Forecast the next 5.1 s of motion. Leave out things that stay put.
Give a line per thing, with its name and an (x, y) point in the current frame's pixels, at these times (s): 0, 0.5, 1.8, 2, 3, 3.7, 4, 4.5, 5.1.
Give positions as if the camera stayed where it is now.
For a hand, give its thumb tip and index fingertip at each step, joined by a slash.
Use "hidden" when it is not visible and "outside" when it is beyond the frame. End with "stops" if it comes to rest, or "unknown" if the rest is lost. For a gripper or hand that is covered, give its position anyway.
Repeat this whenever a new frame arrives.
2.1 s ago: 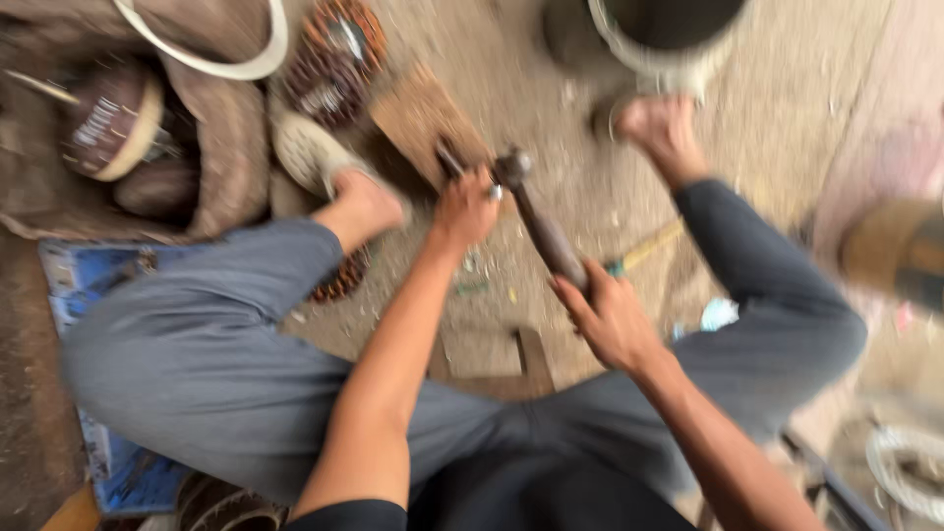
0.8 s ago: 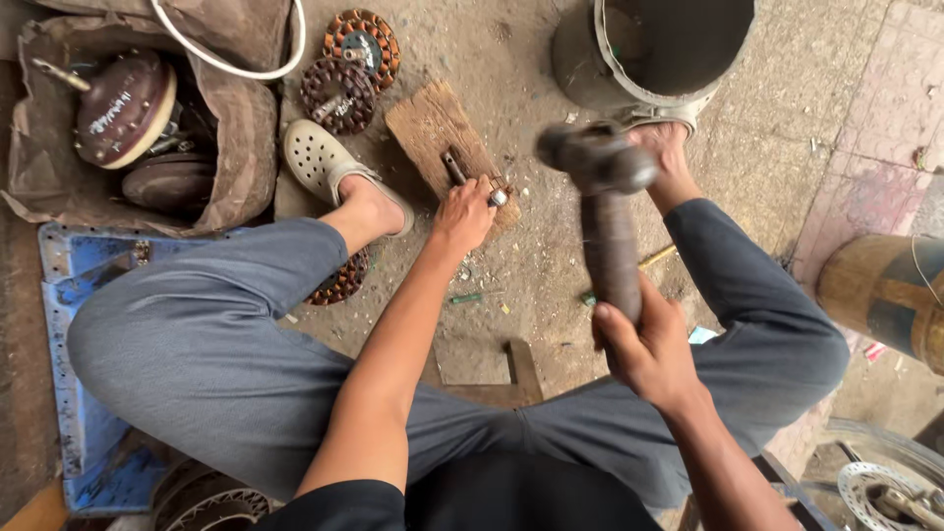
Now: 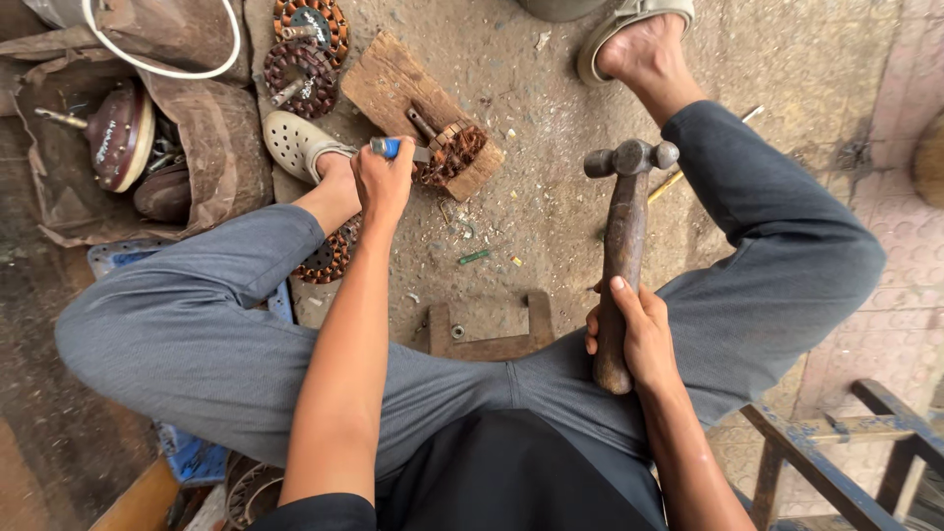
ball-peen hammer with wooden handle: (625, 248) (625, 249) (501, 208) (516, 193) (508, 233) (496, 203) (528, 193) (600, 218) (590, 217)
blue-handled chisel: (398, 149) (421, 171) (457, 164) (456, 160) (463, 171) (460, 158) (436, 158) (393, 172) (424, 174)
left hand: (408, 134)/(409, 145) (436, 160)/(432, 153) (465, 162)/(447, 124) (460, 145)/(443, 118) (465, 146)/(458, 116) (466, 142)/(447, 110) (445, 139)/(429, 118) (390, 151)/(398, 145) (436, 155)/(435, 149)
right hand: (618, 278)/(599, 293) (611, 279)/(591, 294) (521, 266)/(545, 251) (532, 255)/(549, 257) (541, 292)/(556, 260) (529, 267)/(551, 254) (555, 271)/(571, 274) (597, 233)/(590, 256) (573, 234)/(571, 257)

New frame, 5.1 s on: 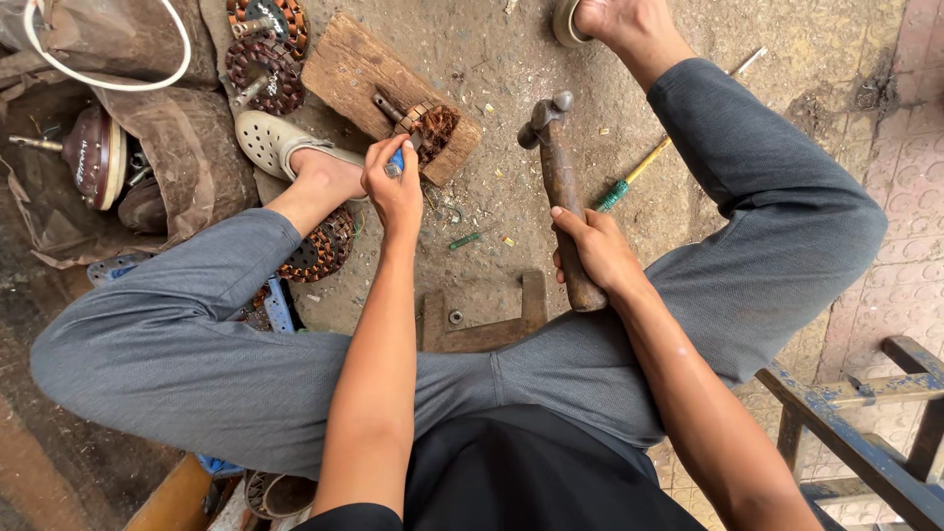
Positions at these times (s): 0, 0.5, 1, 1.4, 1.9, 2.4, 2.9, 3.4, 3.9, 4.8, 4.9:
ball-peen hammer with wooden handle: (562, 192) (547, 187) (548, 165) (522, 127) stops
blue-handled chisel: (398, 159) (416, 149) (375, 180) (486, 211) (548, 193) (543, 178) (533, 186) (447, 186) (433, 177) hidden hidden
left hand: (408, 138)/(408, 132) (420, 125)/(401, 103) (358, 165)/(375, 167) (498, 201)/(487, 180) (425, 158)/(383, 123) (412, 149)/(401, 149) (408, 161)/(392, 152) (413, 165)/(398, 144) (418, 171)/(406, 145) (446, 147)/(425, 104) (442, 145)/(429, 111)
right hand: (556, 209)/(557, 232) (545, 218)/(557, 243) (544, 197)/(564, 208) (529, 187)/(519, 209) (542, 182)/(534, 191) (536, 182)/(528, 192) (529, 190)/(525, 194) (455, 191)/(448, 181) (436, 181)/(444, 168) (450, 99)/(474, 96) (441, 93)/(467, 89)

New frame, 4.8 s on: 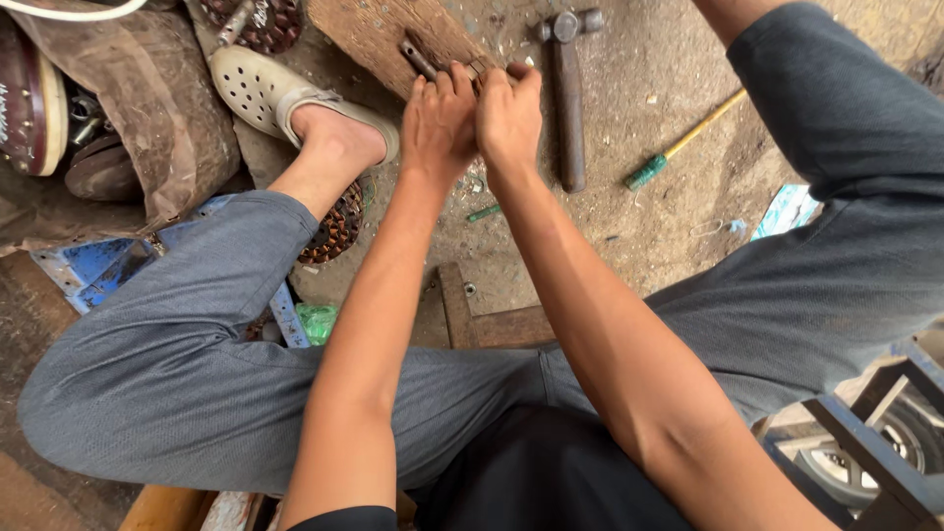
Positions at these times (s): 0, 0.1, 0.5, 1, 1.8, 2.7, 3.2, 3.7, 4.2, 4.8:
ball-peen hammer with wooden handle: (568, 91) (568, 91) (568, 91) (565, 98) (545, 169) (645, 186) (666, 183) (628, 189) (638, 183) (546, 179)
blue-handled chisel: hidden hidden hidden (463, 157) hidden (475, 59) (435, 77) (418, 66) (455, 85) hidden
fan stator with shaft and frayed copper windings: (463, 80) (459, 80) (449, 92) (467, 101) (470, 78) (469, 81) (462, 100) stops
left hand: (473, 106)/(452, 51) (469, 103)/(455, 60) (460, 123)/(452, 91) (457, 132)/(452, 85) (455, 108)/(462, 45) (475, 78)/(485, 55) (466, 85)/(457, 53) (449, 85)/(451, 70) (463, 95)/(442, 78) (457, 115)/(446, 100)
right hand: (497, 55)/(517, 48) (489, 46)/(512, 40) (465, 61)/(482, 44) (542, 122)/(590, 107) (579, 220)/(611, 211) (645, 232)/(642, 258) (656, 222)/(638, 242) (625, 232)/(625, 261) (632, 230)/(625, 253) (570, 233)/(593, 211)

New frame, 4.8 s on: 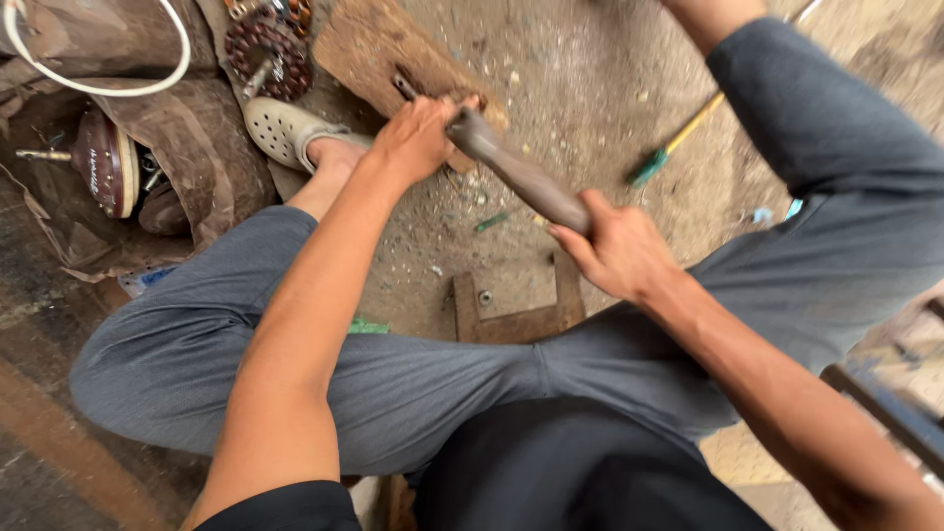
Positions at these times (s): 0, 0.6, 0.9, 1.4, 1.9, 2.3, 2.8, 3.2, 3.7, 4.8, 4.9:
ball-peen hammer with wooden handle: (528, 181) (515, 190) (505, 180) (538, 182) (623, 148) (620, 145) (593, 162) (583, 164) (582, 165) (529, 184) (534, 179)
blue-handled chisel: hidden hidden hidden (452, 135) (411, 103) (346, 145) (364, 188) (436, 220) (438, 190) (439, 158) (444, 151)
left hand: (456, 134)/(447, 122) (458, 136)/(457, 106) (458, 142)/(454, 97) (477, 142)/(459, 93) (440, 99)/(435, 92) (369, 121)/(363, 120) (377, 168)/(370, 167) (451, 212)/(449, 197) (440, 221)/(454, 185) (443, 147)/(414, 105) (447, 140)/(415, 98)
right hand: (557, 231)/(583, 209) (534, 236)/(564, 215) (540, 236)/(572, 224) (556, 234)/(584, 219) (620, 188)/(621, 211) (612, 169)/(609, 198) (584, 184)/(586, 211) (572, 196)/(580, 213) (570, 198)/(583, 221) (561, 250)/(573, 213) (562, 247)/(577, 216)

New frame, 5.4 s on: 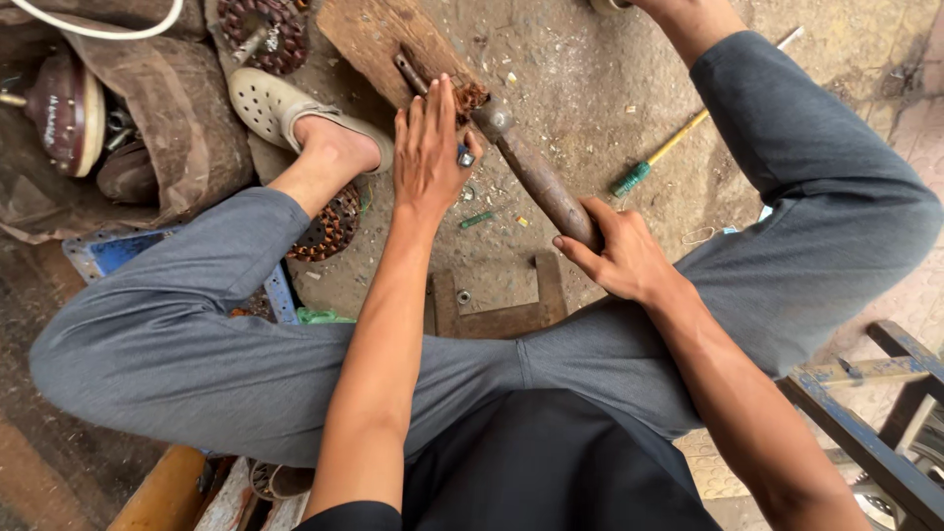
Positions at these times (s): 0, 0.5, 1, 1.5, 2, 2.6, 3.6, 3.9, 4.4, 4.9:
ball-peen hammer with wooden handle: (537, 177) (518, 220) (516, 211) (517, 221) (508, 182) (624, 154) (600, 155) (595, 154) (591, 157) (589, 161)
blue-handled chisel: (463, 150) (448, 145) (449, 138) (446, 132) (442, 130) (411, 135) (411, 128) (400, 115) (415, 105) (420, 123)
left hand: (465, 131)/(437, 71) (453, 144)/(424, 81) (452, 127)/(419, 75) (453, 115)/(419, 74) (447, 104)/(422, 59) (414, 130)/(402, 112) (427, 117)/(412, 98) (417, 116)/(400, 94) (419, 114)/(427, 78) (426, 119)/(418, 85)
right hand: (558, 241)/(572, 207) (551, 266)/(557, 224) (553, 261)/(567, 233) (540, 265)/(548, 230) (541, 242)/(552, 217) (622, 147)/(608, 170) (601, 156)/(589, 180) (595, 157)/(583, 181) (589, 159)/(578, 184) (585, 164)/(573, 187)

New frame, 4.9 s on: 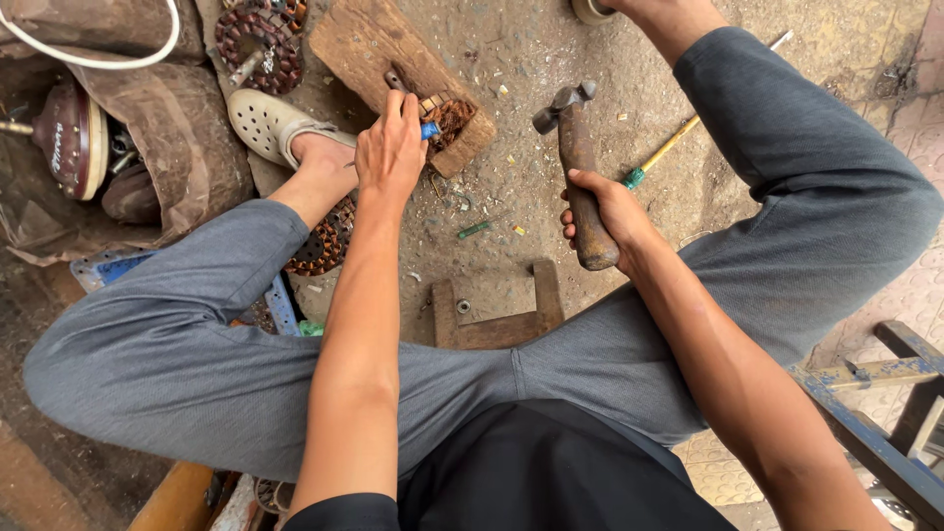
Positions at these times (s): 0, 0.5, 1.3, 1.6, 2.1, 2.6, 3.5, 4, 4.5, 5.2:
ball-peen hammer with wooden handle: (580, 170) (574, 166) (575, 168) (575, 170) (574, 171) (575, 171) (579, 171) (505, 126) (526, 99) (507, 165)
blue-handled chisel: (413, 137) (366, 117) (359, 87) (368, 86) (379, 90) (399, 91) (407, 85) (430, 91) (443, 90) (462, 94)
left hand: (419, 133)/(410, 101) (389, 80)/(389, 81) (365, 70)/(356, 56) (375, 77)/(367, 58) (389, 79)/(382, 63) (415, 95)/(402, 83) (426, 105)/(429, 82) (442, 102)/(446, 88) (453, 107)/(454, 96) (449, 114)/(459, 102)
right hand: (576, 173)/(565, 196) (571, 170)/(561, 193) (571, 171)/(561, 196) (569, 173)/(560, 198) (570, 176)/(560, 199) (570, 176)/(561, 200) (573, 184)/(570, 206) (531, 211)/(547, 168) (554, 188)/(579, 178) (538, 219)/(553, 178)

